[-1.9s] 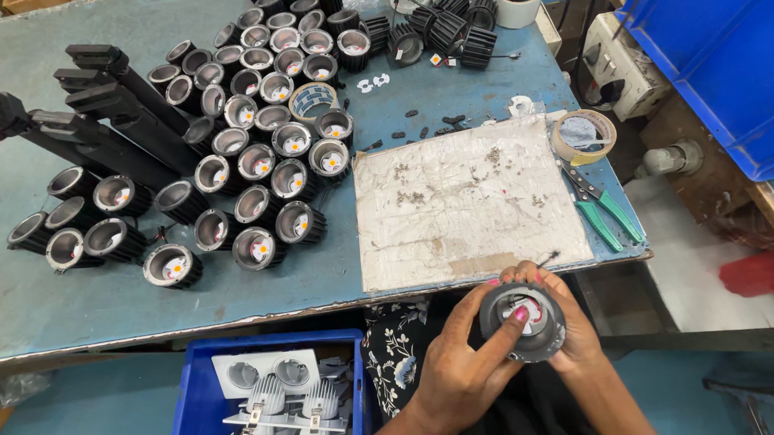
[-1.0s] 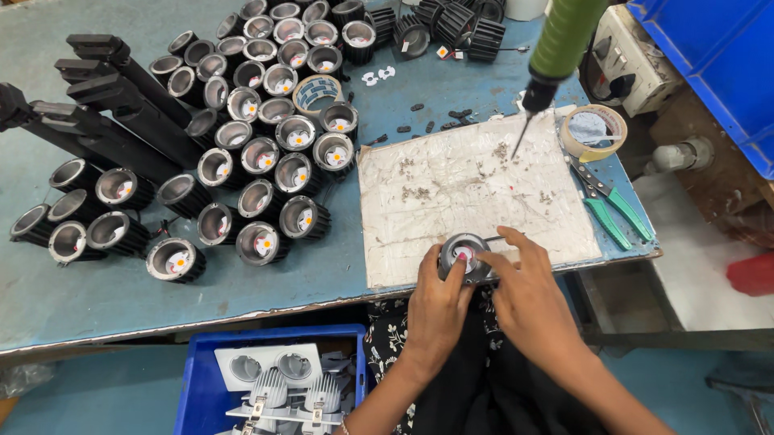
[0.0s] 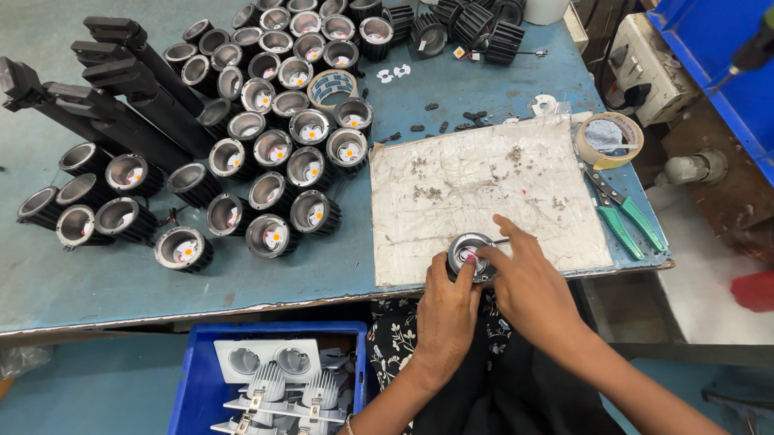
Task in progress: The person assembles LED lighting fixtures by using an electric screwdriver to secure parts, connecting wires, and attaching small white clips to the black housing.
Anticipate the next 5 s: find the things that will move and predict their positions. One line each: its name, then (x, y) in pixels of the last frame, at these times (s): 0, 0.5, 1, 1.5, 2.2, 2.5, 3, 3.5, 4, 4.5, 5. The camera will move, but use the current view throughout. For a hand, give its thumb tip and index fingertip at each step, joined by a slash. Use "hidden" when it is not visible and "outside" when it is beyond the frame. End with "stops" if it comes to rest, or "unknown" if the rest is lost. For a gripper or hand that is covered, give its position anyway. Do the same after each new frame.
black finned LED housing with wire: (472, 257) (470, 252) (469, 253) (472, 259) (500, 266) stops
green electric screwdriver: (762, 42) (762, 42) (762, 42) (762, 42) (734, 26) (764, 87) (699, 136) (694, 148) (699, 164) (684, 151) (663, 146)
left hand: (477, 289)/(470, 255) (476, 284)/(469, 252) (483, 282)/(465, 250) (483, 285)/(469, 258) (507, 295)/(494, 266) (491, 288)/(488, 263) (495, 288)/(490, 272) (494, 291)/(490, 272) (506, 292)/(494, 265) (493, 292)/(493, 263) (501, 287)/(492, 259)
right hand: (503, 279)/(482, 250) (504, 279)/(479, 240) (516, 278)/(474, 239) (614, 137)/(657, 98) outside/(750, 1) outside/(692, 113) (697, 209)/(589, 171) (696, 217)/(592, 184) (695, 241)/(597, 185) (669, 228)/(580, 184) (647, 210)/(569, 180)

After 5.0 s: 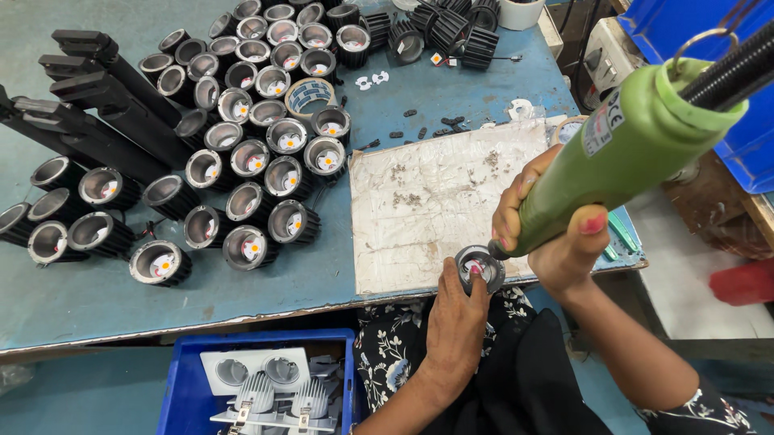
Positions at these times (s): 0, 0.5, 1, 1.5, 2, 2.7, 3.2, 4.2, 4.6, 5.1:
green electric screwdriver: (605, 163) (600, 168) (602, 158) (609, 160) (614, 169) (689, 160) (641, 208) (572, 245) (638, 182) outside
left hand: (479, 293)/(469, 266) (481, 293)/(472, 267) (486, 296)/(472, 267) (485, 297)/(473, 265) (486, 299)/(474, 264) (505, 299)/(440, 240) (499, 297)/(476, 249) (496, 290)/(474, 248) (500, 292)/(473, 248) (500, 299)/(476, 253)
right hand: (599, 222)/(534, 190) (590, 227)/(524, 189) (599, 216)/(525, 182) (616, 222)/(525, 195) (643, 230)/(521, 217) (706, 230)/(558, 201) (647, 281)/(526, 236) (473, 256)/(495, 241) (506, 218)/(528, 208) outside

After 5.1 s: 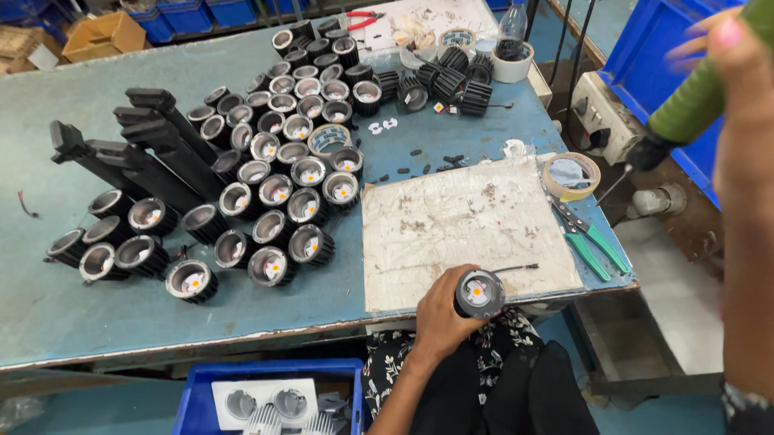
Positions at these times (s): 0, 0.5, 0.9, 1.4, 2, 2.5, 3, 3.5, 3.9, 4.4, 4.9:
black finned LED housing with wire: (479, 295) (474, 296) (479, 291) (470, 306) (466, 317) (466, 323) (472, 319) (478, 317) stops
green electric screwdriver: (701, 97) (642, 92) stops
left hand: (497, 312)/(474, 270) (490, 304)/(469, 264) (478, 298)/(470, 255) (468, 293)/(466, 271) (471, 308)/(466, 290) (474, 312)/(462, 297) (466, 306)/(470, 292) (467, 314)/(467, 287) (471, 319)/(455, 275) (495, 339)/(463, 285) (500, 339)/(465, 286)
right hand: (701, 60)/(692, 74) (500, 294)/(488, 283) (505, 288)/(493, 271) (497, 307)/(493, 279) (494, 318)/(490, 292) (488, 326)/(483, 298) (498, 316)/(491, 295) (502, 318)/(498, 292) (496, 318)/(499, 290) (516, 306)/(514, 282) (498, 314)/(489, 288)

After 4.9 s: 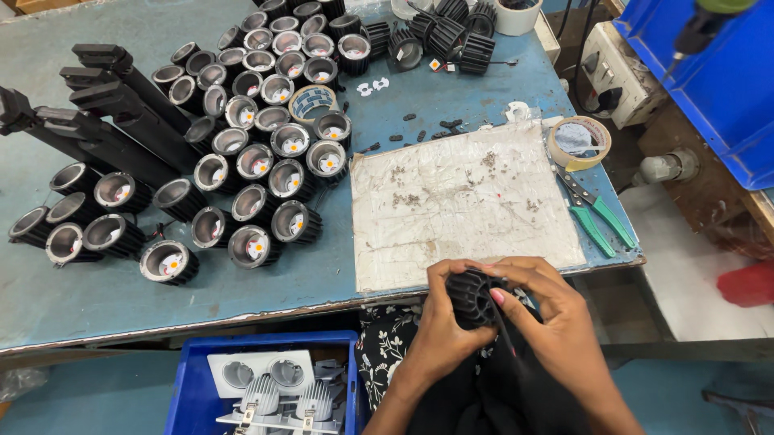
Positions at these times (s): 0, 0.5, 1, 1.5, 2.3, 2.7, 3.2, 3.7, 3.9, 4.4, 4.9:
black finned LED housing with wire: (475, 297) (484, 287) (478, 258) (473, 247) (477, 246) (476, 245) (476, 245) (474, 244) (472, 242) (472, 244) (473, 249)
small black clip: hidden hidden hidden hidden hidden (450, 122) (450, 122) (444, 123) (469, 144) (475, 237) (475, 239)
left hand: (498, 324)/(461, 268) (492, 320)/(491, 259) (492, 283)/(474, 236) (490, 270)/(467, 224) (482, 269)/(480, 241) (482, 269)/(483, 242) (489, 269)/(481, 241) (486, 266)/(477, 243) (479, 265)/(475, 245) (479, 268)/(476, 253) (468, 262)/(476, 240)
right hand: (496, 300)/(487, 273) (492, 272)/(469, 252) (479, 237)/(480, 229) (493, 249)/(495, 237) (487, 272)/(490, 259) (503, 273)/(492, 259) (454, 127)/(452, 121) (444, 125)/(448, 121) (475, 151)/(481, 146) (488, 244)/(486, 233) (493, 255)/(484, 242)

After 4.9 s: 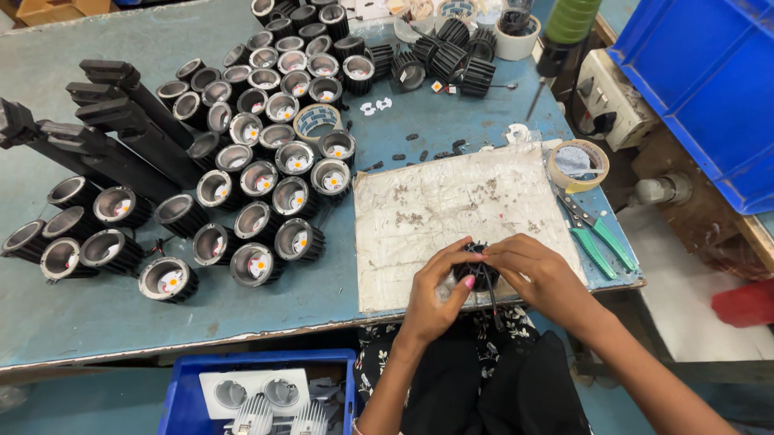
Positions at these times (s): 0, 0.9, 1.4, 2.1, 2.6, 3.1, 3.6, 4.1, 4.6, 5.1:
black finned LED housing with wire: (476, 266) (482, 262) (481, 261) (482, 259) (483, 259) (483, 261) (483, 261) (484, 260) (479, 254) (473, 249)
green electric screwdriver: (571, 22) (571, 22) (571, 22) (571, 22) (571, 22) (571, 22) (666, 43) (666, 83) (610, 76) (582, 122)
tiny screw: hidden (487, 195) (495, 184) (533, 118) (503, 109) (551, 120) (592, 153) (539, 233) (492, 200) (471, 203)
left hand: (472, 280)/(480, 257) (479, 259)/(480, 253) (479, 257)/(481, 250) (479, 254)/(480, 247) (480, 254)/(482, 248) (481, 256)/(482, 250) (480, 256)/(481, 249) (482, 257)/(483, 246) (481, 252)/(480, 243) (477, 252)/(476, 241)
right hand: (496, 272)/(487, 259) (496, 202)/(490, 194) (499, 188)/(501, 182) (532, 122)/(532, 116) (497, 113)/(502, 113) (543, 126)/(568, 123) outside (746, 68)/(625, 73) (631, 91)/(555, 93) (625, 100)/(571, 124)

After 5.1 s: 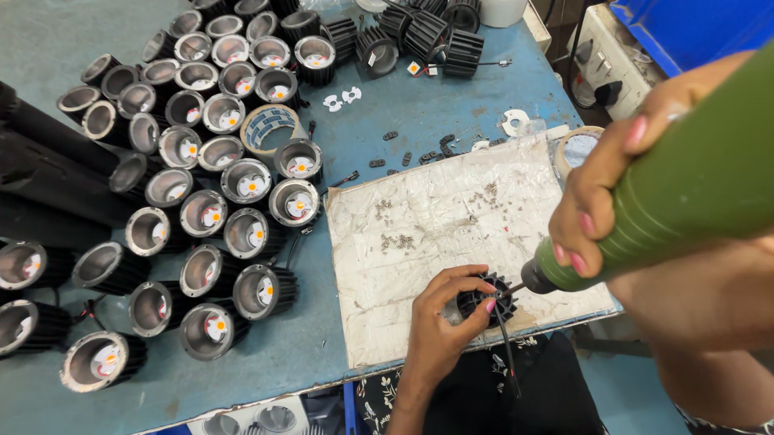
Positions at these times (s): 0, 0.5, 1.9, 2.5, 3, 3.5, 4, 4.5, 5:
black finned LED housing with wire: (486, 301) (485, 298) (484, 298) (486, 304) (486, 305) (487, 305) (490, 307) (495, 311) (501, 315)
green electric screwdriver: (677, 181) (614, 183) (626, 233) hidden hidden hidden hidden hidden outside
tiny screw: (501, 296) (493, 280) hidden hidden hidden hidden hidden hidden hidden
right hand: outside/(648, 174) (655, 150)/(626, 234) (771, 216)/(612, 184) outside/(613, 153) outside/(634, 165) outside/(630, 159) (571, 180)/(614, 161) (628, 175)/(665, 144) outside

